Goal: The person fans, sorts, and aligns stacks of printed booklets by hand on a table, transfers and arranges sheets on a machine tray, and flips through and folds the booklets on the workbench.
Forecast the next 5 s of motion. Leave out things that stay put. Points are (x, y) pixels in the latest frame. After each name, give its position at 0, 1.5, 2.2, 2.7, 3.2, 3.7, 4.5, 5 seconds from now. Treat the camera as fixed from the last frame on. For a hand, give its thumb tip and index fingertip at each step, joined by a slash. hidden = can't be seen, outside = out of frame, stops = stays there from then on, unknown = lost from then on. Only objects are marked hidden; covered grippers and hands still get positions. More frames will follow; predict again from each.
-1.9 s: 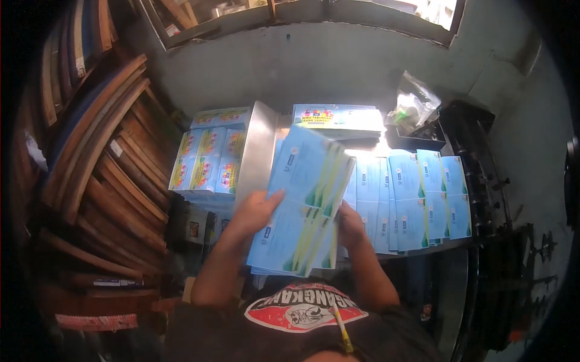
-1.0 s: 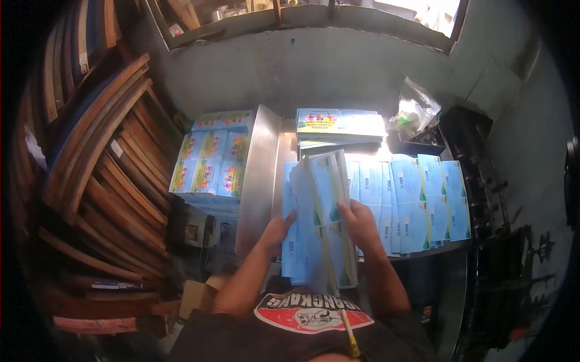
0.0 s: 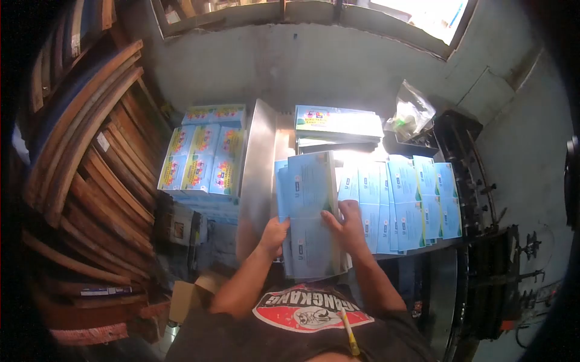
stack of blue booklets: (311, 215) (299, 221) (279, 207) (286, 216) (290, 215) (302, 210) (315, 220) (322, 216)
blue booklet: hidden (417, 197) (310, 213) (285, 214) hidden hidden hidden hidden
left hand: (291, 213)/(301, 217) (289, 214)/(292, 215) (271, 214)/(283, 215) (278, 215)/(280, 214) (290, 223)/(289, 219) (299, 217)/(300, 216) (309, 219)/(309, 221) (322, 218)/(320, 219)
right hand: (329, 214)/(336, 205) (428, 203)/(424, 198) (325, 220)/(319, 211) (345, 274)/(338, 250) (324, 230)/(343, 212) (299, 244)/(305, 220) (379, 221)/(388, 219) (339, 228)/(348, 220)

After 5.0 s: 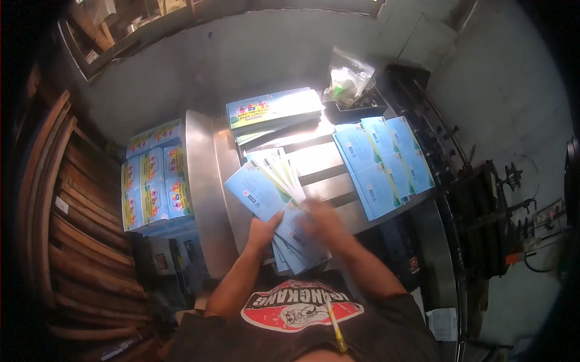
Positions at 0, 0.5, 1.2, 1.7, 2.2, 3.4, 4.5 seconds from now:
stack of blue booklets: (279, 210) (279, 209) (280, 210) (283, 209) (295, 206) (314, 198) (339, 194)
blue booklet: hidden hidden hidden hidden hidden (383, 165) (393, 137)
left hand: (280, 213)/(280, 213) (280, 213)/(278, 213) (280, 214)/(279, 214) (283, 215)/(281, 213) (296, 208)/(295, 208) (317, 201)/(312, 198) (339, 200)/(332, 197)
right hand: (300, 218)/(307, 206) (374, 177)/(376, 175) (376, 170)/(380, 170) (346, 185)/(359, 176) (326, 195)/(334, 188) (332, 212)/(339, 203) (395, 176)/(397, 176)

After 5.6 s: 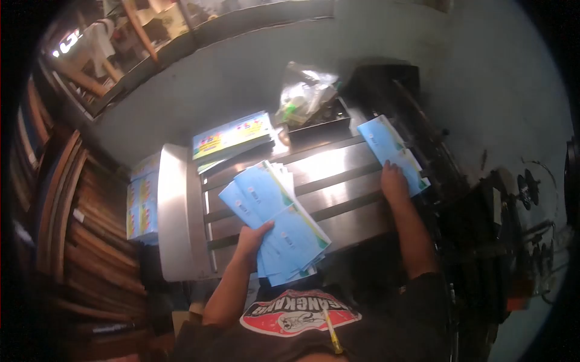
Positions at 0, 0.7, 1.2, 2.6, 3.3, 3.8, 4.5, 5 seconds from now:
stack of blue booklets: (275, 222) (252, 208) (229, 225) (264, 253) (264, 247) (265, 239) (260, 245) (267, 245)
blue booklet: hidden hidden hidden hidden hidden hidden (275, 218) (342, 179)
left hand: (271, 224)/(270, 221) (247, 216)/(236, 193) (242, 231)/(249, 202) (195, 237)/(218, 249) (230, 281)/(210, 242) (232, 264)/(216, 245) (234, 269)/(217, 248) (231, 265)/(218, 250)
right hand: (387, 173)/(389, 162) (303, 226)/(303, 206) (270, 222)/(261, 198) (325, 207)/(308, 222) (313, 259)/(313, 214) (317, 236)/(316, 198) (305, 221)/(305, 218) (376, 177)/(386, 168)

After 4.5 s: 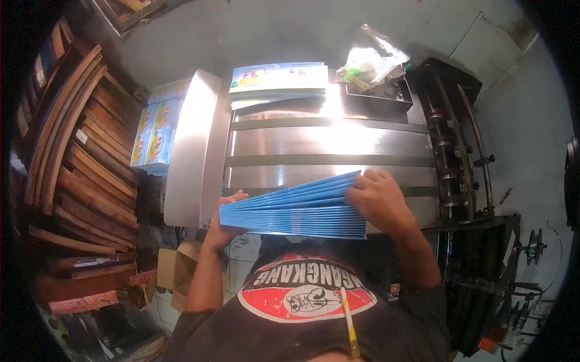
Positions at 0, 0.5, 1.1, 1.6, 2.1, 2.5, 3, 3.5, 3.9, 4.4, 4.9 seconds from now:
blue booklet: (313, 183) (384, 162) stops
blue booklet: hidden hidden hidden hidden hidden (309, 227) (312, 231) (386, 160) (377, 155) stops
left hand: (251, 229)/(238, 202) (249, 223)/(238, 203) (249, 217)/(244, 203) (255, 226)/(237, 191) (256, 227)/(241, 195) (256, 227)/(241, 196) (255, 226)/(239, 195) (253, 224)/(239, 200) (255, 222)/(241, 199) (259, 225)/(237, 190) (255, 227)/(233, 189)
right hand: (355, 199)/(356, 196) (421, 174)/(433, 168) (343, 220)/(348, 194) (340, 232)/(368, 188) (364, 230)/(367, 225) (361, 233)/(365, 228) (358, 237)/(362, 233) (424, 174)/(438, 172) (350, 228)/(358, 173) (342, 227)/(362, 186) (338, 231)/(361, 188)

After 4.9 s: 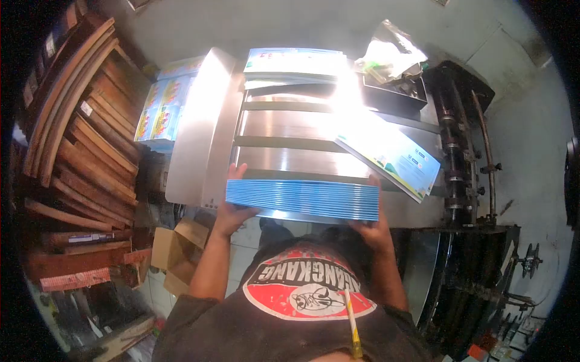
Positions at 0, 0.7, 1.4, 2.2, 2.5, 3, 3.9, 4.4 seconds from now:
stack of blue booklets: (303, 198) (300, 205) (302, 202) (304, 204) (309, 206) (310, 203) (307, 201) (271, 202)
blue booklet: hidden hidden (318, 174) (323, 181) (384, 161) (373, 154) (401, 99) (298, 63)
left hand: (262, 211)/(241, 169) (261, 212)/(243, 172) (264, 215)/(246, 173) (257, 213)/(245, 182) (268, 214)/(253, 185) (264, 214)/(251, 186) stops
right hand: (347, 222)/(374, 179) (387, 208)/(378, 176) (377, 186)/(376, 174) (382, 184)/(380, 177) (445, 174)/(447, 162) (435, 171)/(439, 160) (442, 107)/(449, 100) (232, 73)/(255, 64)

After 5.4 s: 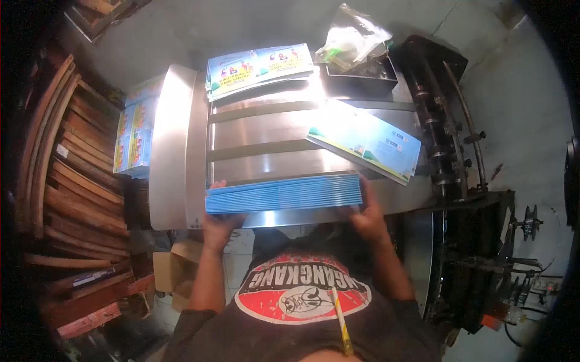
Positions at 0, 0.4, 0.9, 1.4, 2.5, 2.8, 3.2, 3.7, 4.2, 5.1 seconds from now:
stack of blue booklets: (285, 195) (287, 199) (287, 199) (286, 201) (282, 203) (282, 205) (284, 205) (288, 214) (284, 220) (291, 224)
blue booklet: (364, 142) (364, 142) (364, 142) (364, 142) (364, 142) (364, 142) (364, 142) (358, 144) (278, 188) (289, 191)
blue booklet: (367, 138) (367, 138) (367, 138) (367, 138) (367, 138) (367, 138) (367, 138) (361, 140) (267, 186) (283, 190)
left hand: (243, 215)/(226, 187) (247, 221)/(221, 186) (244, 221)/(219, 187) (248, 221)/(219, 189) (247, 223)/(220, 190) (246, 221)/(217, 189) (247, 219)/(229, 195) (245, 220)/(229, 212) (241, 218)/(231, 202) (244, 223)/(238, 206)
right hand: (341, 210)/(356, 173) (336, 216)/(360, 176) (334, 218)/(360, 176) (334, 219)/(358, 178) (332, 219)/(353, 180) (334, 218)/(355, 179) (336, 215)/(353, 187) (381, 150)/(386, 128) (316, 178)/(302, 173) (348, 186)/(340, 183)

